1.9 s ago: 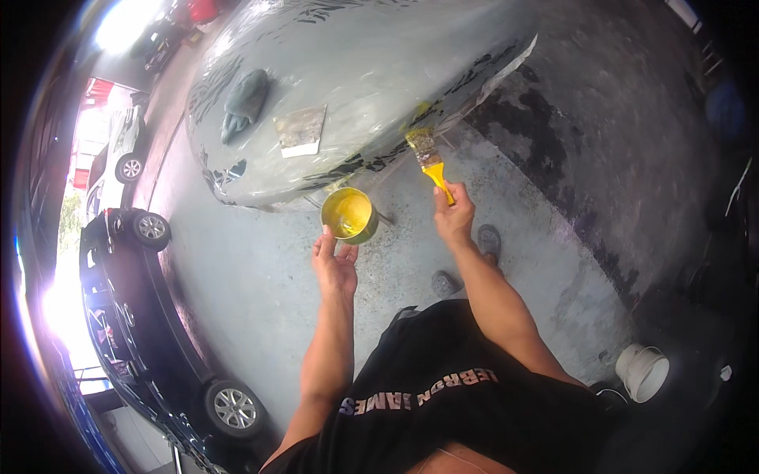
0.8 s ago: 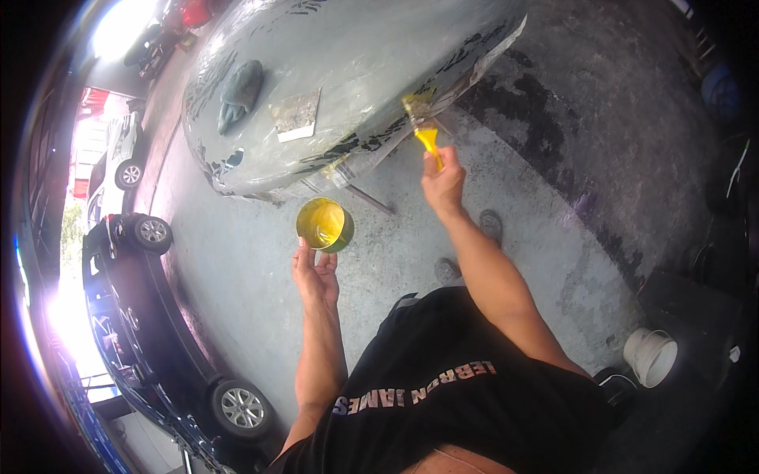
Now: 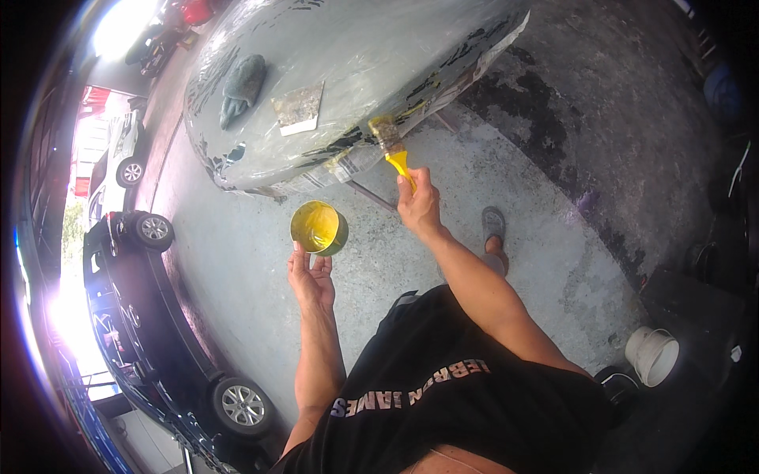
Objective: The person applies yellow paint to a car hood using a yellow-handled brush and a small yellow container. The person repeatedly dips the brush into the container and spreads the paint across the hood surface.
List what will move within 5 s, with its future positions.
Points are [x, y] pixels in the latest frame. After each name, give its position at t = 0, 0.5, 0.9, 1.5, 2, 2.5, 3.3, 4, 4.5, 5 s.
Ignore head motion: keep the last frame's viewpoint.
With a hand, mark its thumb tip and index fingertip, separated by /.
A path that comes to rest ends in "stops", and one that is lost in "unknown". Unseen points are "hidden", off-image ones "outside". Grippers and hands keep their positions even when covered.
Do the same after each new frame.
yellow-handled paintbrush: [395, 154] [409, 150] [433, 136] [391, 166] [404, 157] [402, 160] [392, 174] [413, 176] [385, 173] [396, 169]
small can of yellow paint: [319, 229] [316, 216] [329, 213] [313, 222] [310, 222] [311, 224] stops
left hand: [295, 244]/[301, 246] [292, 237]/[299, 232] [304, 233]/[308, 229] [291, 242]/[299, 238] stops
right hand: [404, 176]/[413, 170] [417, 173]/[426, 168] [439, 160]/[447, 156] [406, 185]/[414, 178] [408, 179]/[418, 174] [410, 182]/[419, 176] [395, 198]/[406, 191] [414, 198]/[424, 193] [393, 197]/[403, 189] [402, 189]/[411, 184]

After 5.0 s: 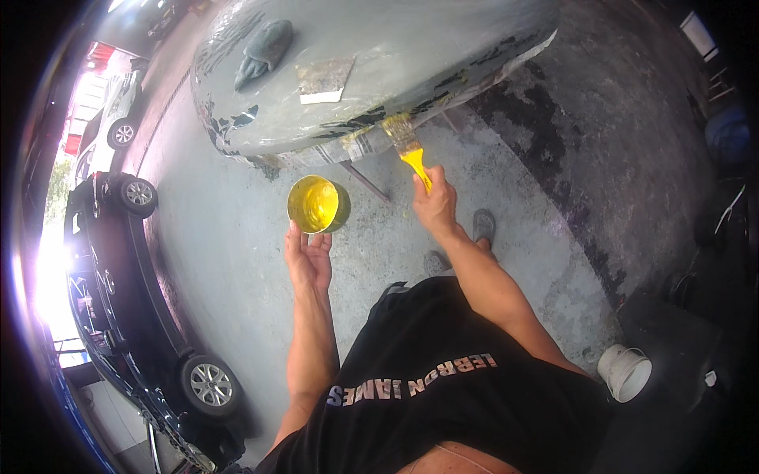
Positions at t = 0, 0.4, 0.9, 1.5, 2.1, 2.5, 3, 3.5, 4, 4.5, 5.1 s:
yellow-handled paintbrush: [410, 154] [451, 132] [419, 135] [408, 172] [413, 147] [449, 109] [450, 124] [477, 104] [444, 177] [410, 207] [422, 210]
small can of yellow paint: [318, 204] [321, 201] [321, 199] [347, 194] [372, 165] [358, 172] [331, 197] [329, 196] [307, 234] [395, 272] [403, 266]
left hand: [291, 222]/[299, 216] [294, 220]/[303, 213] [294, 216]/[303, 210] [323, 205]/[316, 208] [346, 175]/[344, 180] [332, 185]/[334, 190] [306, 214]/[310, 217] [305, 212]/[311, 210] [296, 256]/[298, 255] [390, 286]/[389, 288] [400, 282]/[398, 284]
right hand: [413, 175]/[423, 171] [448, 155]/[456, 153] [431, 156]/[439, 153] [432, 184]/[433, 178] [439, 163]/[441, 151] [461, 129]/[466, 124] [453, 147]/[461, 145] [479, 125]/[487, 124] [460, 194]/[462, 190] [417, 205]/[415, 201] [427, 209]/[428, 206]

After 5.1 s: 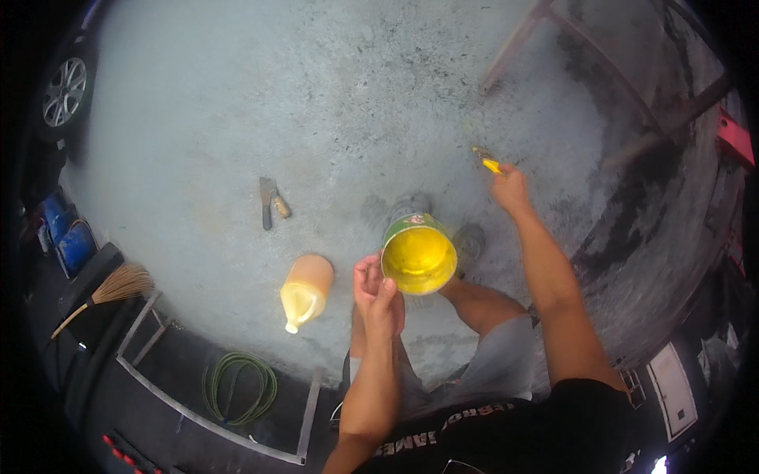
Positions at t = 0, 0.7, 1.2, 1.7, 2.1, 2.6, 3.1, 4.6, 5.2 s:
yellow-handled paintbrush: [489, 162] [627, 392] [689, 379] [695, 360] [696, 364] [700, 359] [682, 401] [701, 383] [696, 376]
small can of yellow paint: [419, 255] [512, 410] [654, 447] hidden hidden hidden hidden hidden [685, 433]
left hand: [389, 282]/[372, 256] [456, 471]/[453, 403] unknown
right hand: [496, 173]/[498, 169] [626, 408]/[623, 399] [675, 391]/[678, 383] [687, 367]/[686, 364] [686, 372]/[685, 370] [689, 367]/[687, 365] [665, 415]/[669, 406] [689, 393]/[690, 386] [681, 388]/[681, 383]

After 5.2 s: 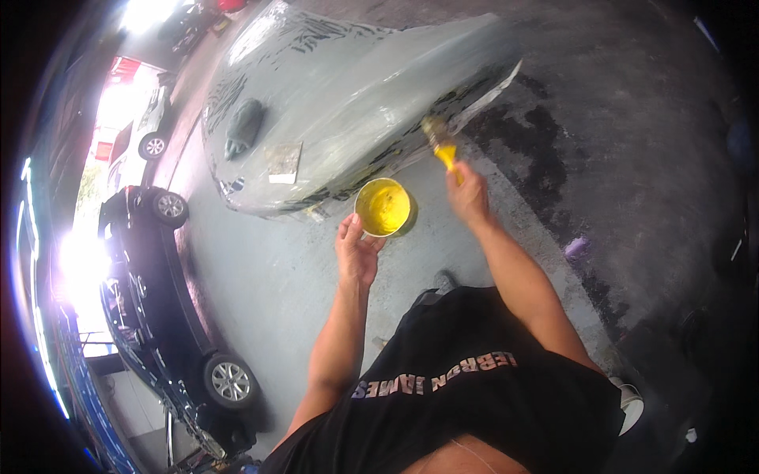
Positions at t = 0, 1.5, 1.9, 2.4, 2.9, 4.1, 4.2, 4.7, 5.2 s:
yellow-handled paintbrush: [444, 149] [472, 158] [488, 151] [554, 126] [570, 153] [548, 146] [545, 145] [535, 158] [519, 196]
small can of yellow paint: [385, 207] [425, 210] [440, 200] [493, 147] [506, 155] [481, 153] [479, 155] [478, 187] [464, 185]
gray-blue rag: [243, 127] [243, 127] [243, 127] [239, 129] [261, 120] [253, 117] stops
left hand: [355, 217]/[358, 214] [408, 229]/[399, 199] [358, 241]/[351, 211] [225, 155]/[223, 162] [252, 131]/[253, 129] [368, 146]/[380, 146] [394, 161]/[409, 164] [450, 190]/[454, 190] [445, 190]/[445, 189]
right hand: [451, 168]/[456, 165] [451, 201]/[457, 197] [472, 193]/[479, 187] [525, 152]/[535, 158] [535, 167]/[538, 173] [513, 167]/[526, 179] [509, 166]/[523, 179] [508, 190]/[519, 197] [533, 211]/[538, 195]

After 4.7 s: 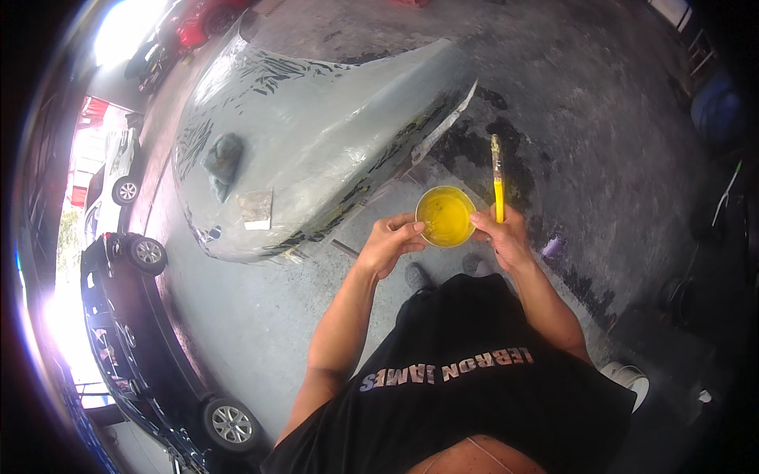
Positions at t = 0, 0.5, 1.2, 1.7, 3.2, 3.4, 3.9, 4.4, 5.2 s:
yellow-handled paintbrush: [498, 180] [486, 220] [465, 181] [415, 178] [386, 199] [388, 201] [389, 192] [436, 165] [413, 170]
small can of yellow paint: [446, 216] [432, 213] [413, 200] [351, 228] [308, 235] [308, 236] [307, 232] [331, 223] [321, 226]
left hand: [419, 222]/[424, 221] [415, 221]/[415, 219] [397, 211]/[401, 212] [333, 246]/[342, 244] [289, 255]/[301, 250] [288, 257]/[301, 251] [288, 254]/[300, 248] [310, 243]/[321, 238] [301, 245]/[313, 241]
right hand: [475, 214]/[487, 219] [501, 232]/[504, 216] [484, 195]/[481, 192] [425, 195]/[428, 185] [387, 224]/[395, 215] [398, 221]/[403, 212] [390, 216]/[399, 205] [442, 190]/[449, 179] [420, 190]/[427, 182]

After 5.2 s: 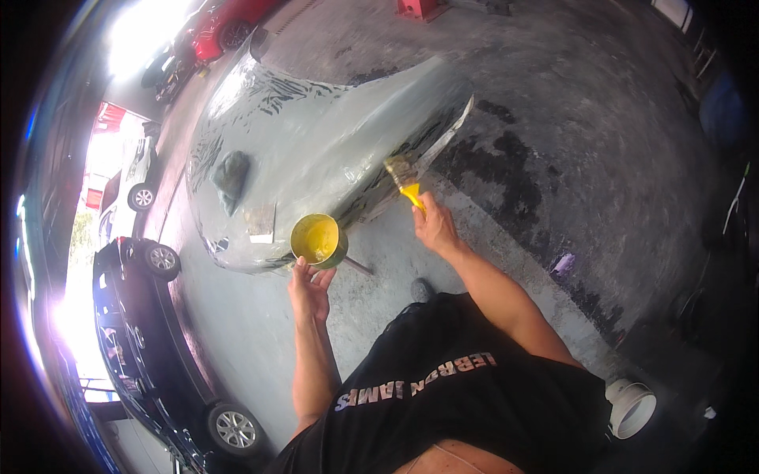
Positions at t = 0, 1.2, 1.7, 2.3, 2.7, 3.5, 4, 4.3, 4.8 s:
yellow-handled paintbrush: [408, 187] [421, 216] [457, 135] [456, 126] [459, 121] [441, 147] [435, 197] [429, 213] [452, 143]
small can of yellow paint: [318, 241] [395, 211] [377, 198] [338, 219] [336, 217] [348, 217] [382, 215] [410, 208] [378, 188]
left hand: [298, 258]/[310, 254] [375, 222]/[379, 220] [357, 211]/[366, 212] [317, 236]/[326, 234] [312, 233]/[323, 230] [325, 233]/[336, 231] [365, 228]/[366, 225] [394, 219]/[394, 216] [363, 201]/[368, 201]
right hand: [415, 207]/[422, 199] [443, 222]/[439, 213] [463, 154]/[467, 147] [457, 145]/[460, 143] [459, 140]/[463, 139] [441, 166]/[448, 164] [461, 206]/[456, 195] [451, 222]/[445, 212] [458, 161]/[461, 154]

